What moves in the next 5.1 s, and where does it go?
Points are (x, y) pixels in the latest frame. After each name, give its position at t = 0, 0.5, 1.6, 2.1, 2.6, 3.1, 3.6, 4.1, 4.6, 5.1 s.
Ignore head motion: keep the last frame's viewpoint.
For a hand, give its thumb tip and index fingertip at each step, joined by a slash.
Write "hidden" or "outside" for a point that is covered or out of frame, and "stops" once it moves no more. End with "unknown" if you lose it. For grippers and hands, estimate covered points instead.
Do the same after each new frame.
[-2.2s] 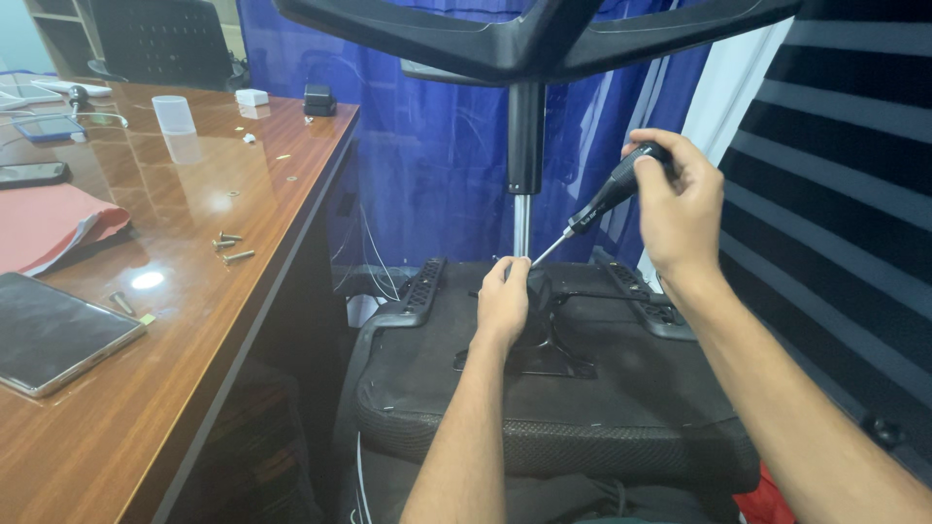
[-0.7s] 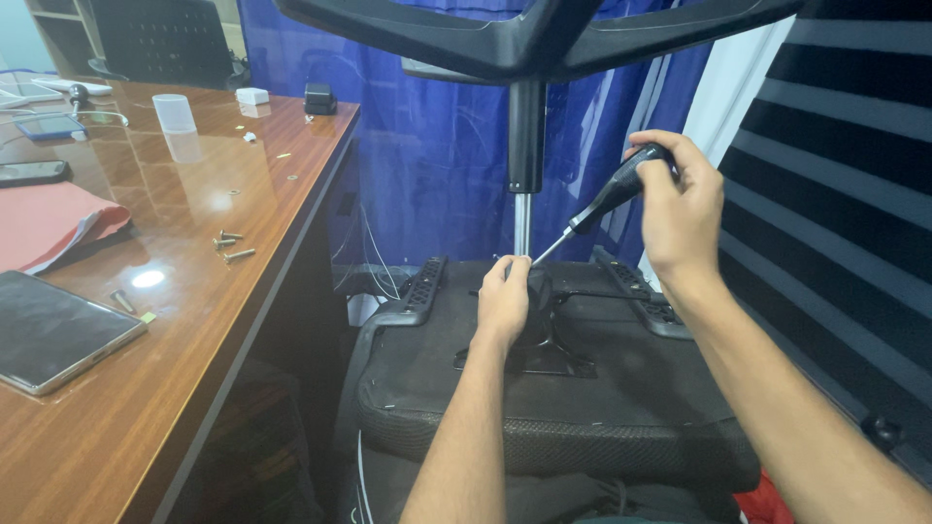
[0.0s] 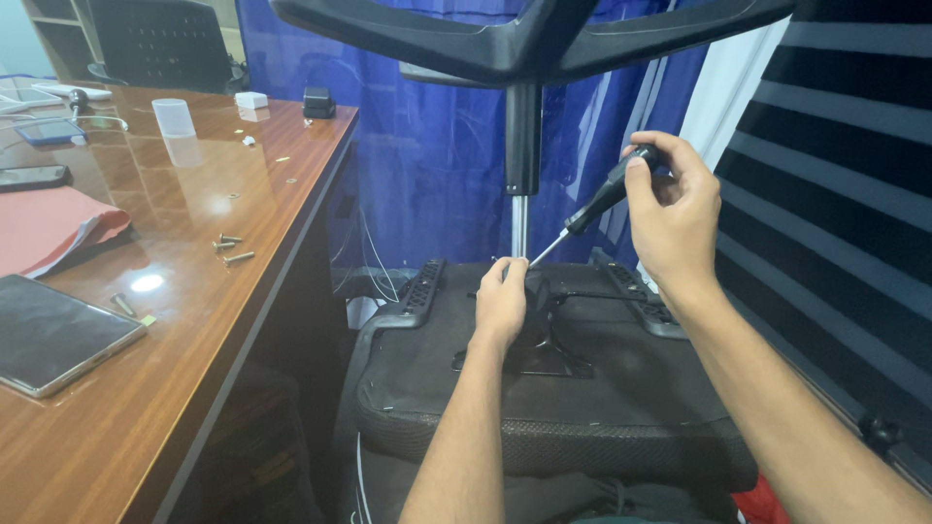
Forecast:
right hand: (633, 158)/(631, 141) (621, 155)/(625, 136) (632, 147)/(630, 142) (633, 155)/(626, 139) (631, 155)/(643, 129) (632, 139)/(632, 137) (634, 147)/(625, 135) (633, 162)/(654, 121) (630, 149)/(632, 136) (638, 146)/(630, 142)

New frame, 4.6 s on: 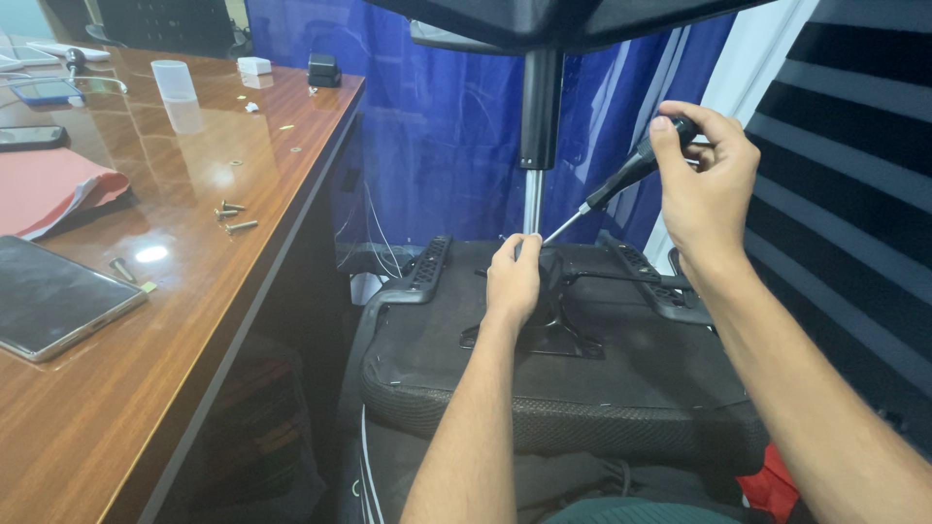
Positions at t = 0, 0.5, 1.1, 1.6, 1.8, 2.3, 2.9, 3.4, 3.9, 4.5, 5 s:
left hand: (535, 236)/(538, 246) (536, 236)/(538, 246) (535, 236)/(538, 244) (534, 236)/(538, 245) (531, 231)/(536, 243) (524, 230)/(534, 238) (569, 271)/(535, 246) (581, 263)/(541, 249) (567, 268)/(546, 251) (573, 262)/(544, 249) (577, 244)/(544, 250)
right hand: (657, 122)/(659, 109) (665, 119)/(656, 115) (674, 120)/(662, 122) (677, 130)/(666, 120) (663, 125)/(664, 123) (674, 135)/(669, 115) (673, 134)/(673, 116) (657, 135)/(684, 112) (641, 145)/(678, 113) (661, 134)/(688, 106) (658, 132)/(674, 112)

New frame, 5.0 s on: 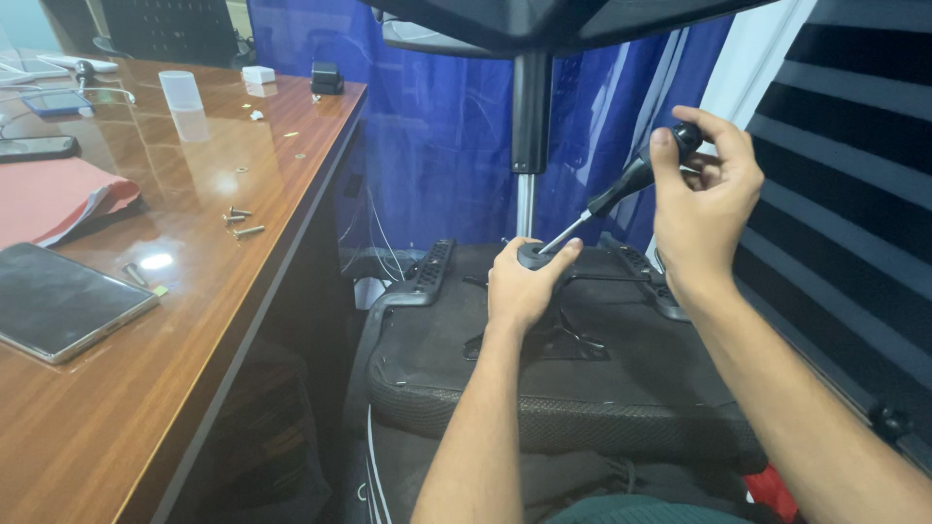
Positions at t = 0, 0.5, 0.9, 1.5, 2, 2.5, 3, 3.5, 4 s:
black-handled screwdriver: (619, 189) (619, 188) (620, 190) (624, 186) (619, 186) (625, 189) (643, 194) (688, 277) (679, 286)
left hand: (578, 249)/(546, 255) (572, 245)/(545, 255) (572, 245)/(545, 253) (576, 245)/(546, 251) (577, 251)/(546, 252) (573, 247)/(545, 252) (581, 259)/(544, 253) (593, 310)/(548, 266) (590, 310)/(534, 259)
right hand: (658, 138)/(674, 117) (652, 129)/(659, 119) (667, 132)/(659, 122) (672, 136)/(668, 120) (670, 140)/(677, 103) (671, 155)/(686, 109) (667, 166)/(719, 135) (708, 254)/(744, 249) (691, 262)/(758, 243)

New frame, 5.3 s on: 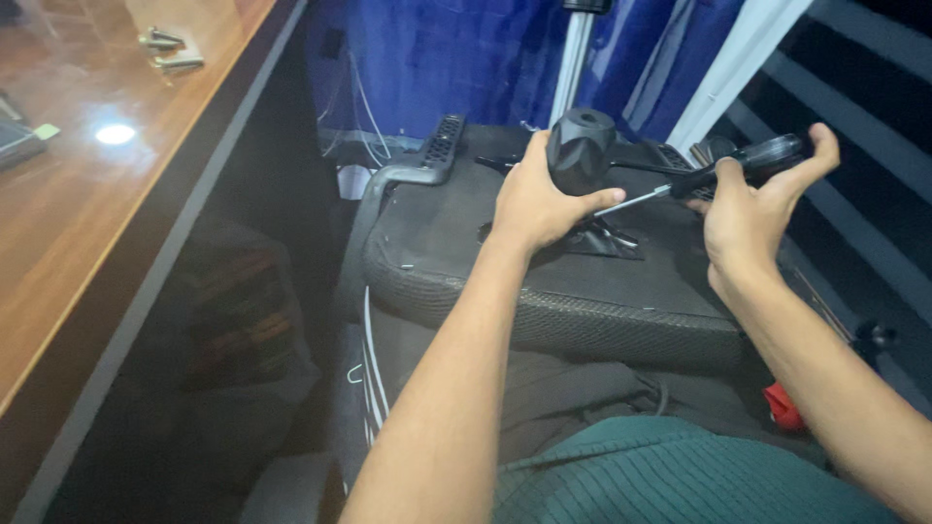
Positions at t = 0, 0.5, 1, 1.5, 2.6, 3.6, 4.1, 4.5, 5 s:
black-handled screwdriver: (696, 179) (698, 182) (698, 179) (699, 176) (699, 181) (708, 199) (695, 210) stops
black chair tilt mechanism with gas lift and base: (571, 211) (569, 205) (570, 201) (569, 199) (570, 202) (571, 195) (591, 197) (608, 204) (593, 205)
left hand: (614, 203)/(560, 139) (593, 203)/(564, 143) (596, 198)/(562, 146) (597, 196)/(562, 147) (596, 197)/(558, 149) (621, 172)/(554, 148) (648, 193)/(585, 157) (586, 161)/(582, 152) (534, 190)/(534, 161)
right hand: (725, 164)/(805, 127) (761, 151)/(790, 129) (771, 143)/(791, 113) (768, 136)/(794, 122) (772, 140)/(774, 114) (741, 105)/(744, 114) (609, 141)/(632, 120) (606, 144)/(625, 124) (608, 143)/(625, 126)

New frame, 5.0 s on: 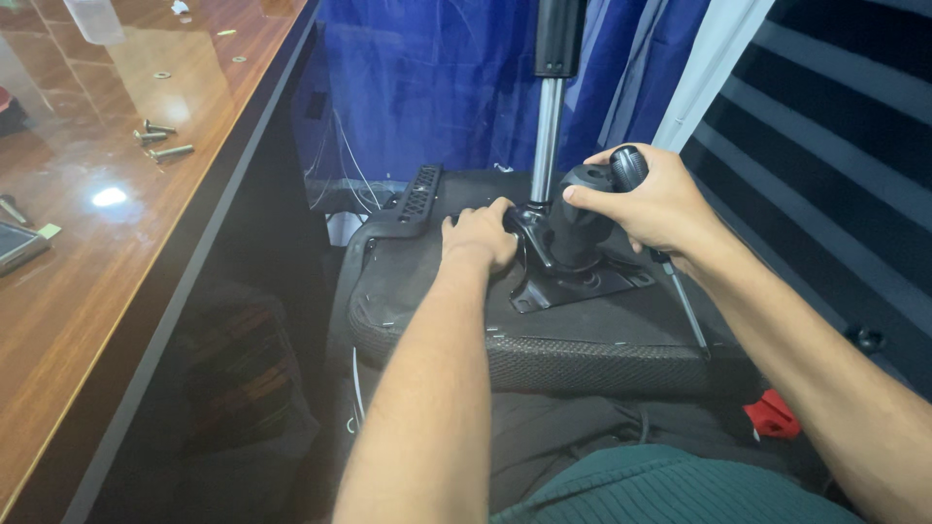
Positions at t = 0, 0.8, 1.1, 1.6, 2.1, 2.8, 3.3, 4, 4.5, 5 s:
black-handled screwdriver: (658, 250) (708, 263) (722, 254) (711, 242) (721, 160) (686, 214) (661, 211) (669, 218) (653, 227) (660, 242)
black chair tilt mechanism with gas lift and base: (565, 250) (568, 244) (569, 244) (568, 240) (564, 240) (569, 231) stops
left hand: (509, 236)/(508, 209) (526, 244)/(502, 233) (543, 241)/(501, 233) (558, 241)/(505, 244) (548, 254)/(509, 249) (563, 244)/(526, 245) (539, 233)/(524, 241) (543, 235)/(527, 244) (555, 244)/(523, 237) (551, 248)/(531, 215)
right hand: (569, 197)/(584, 180) (613, 191)/(633, 186) (621, 193)/(652, 171) (623, 199)/(649, 162) (715, 120)/(724, 105) (733, 179)/(752, 186) (687, 192)/(719, 187) (689, 191)/(727, 193) (654, 204)/(717, 190) (673, 237)/(719, 216)

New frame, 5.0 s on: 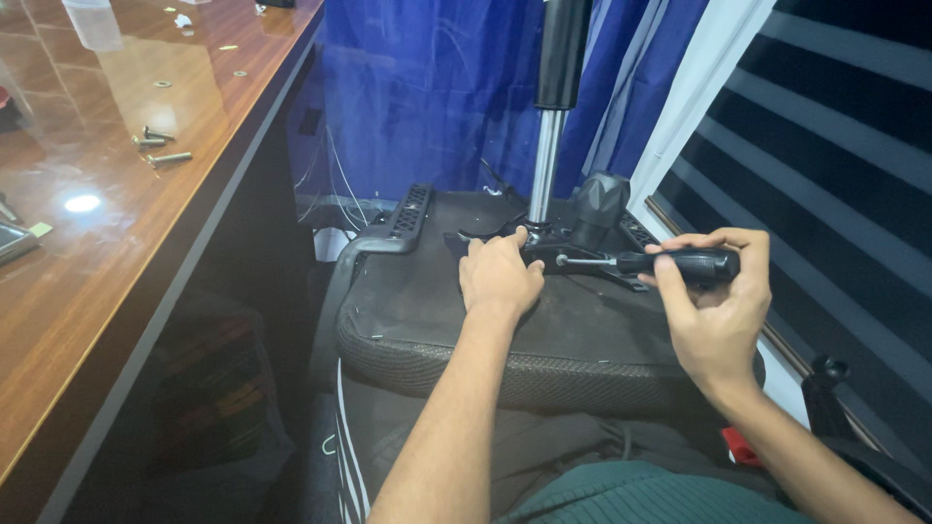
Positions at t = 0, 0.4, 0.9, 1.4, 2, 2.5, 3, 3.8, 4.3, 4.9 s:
black-handled screwdriver: (644, 263) (642, 275) (646, 269) (661, 261) (658, 272) (659, 282) (661, 275) stops
left hand: (540, 267)/(521, 234) (539, 274)/(521, 236) (539, 277)/(515, 225) (541, 264)/(517, 242) (543, 270)/(512, 227) (551, 287)/(519, 234) (544, 283)/(525, 239) (550, 268)/(519, 220) (556, 267)/(513, 218) (565, 270)/(514, 202)
right hand: (656, 260)/(699, 241) (657, 281)/(676, 262) (660, 275)/(690, 254) (709, 252)/(715, 244) (699, 254)/(700, 259) (723, 264)/(705, 256) (726, 263)/(714, 250) (693, 281)/(699, 264) stops

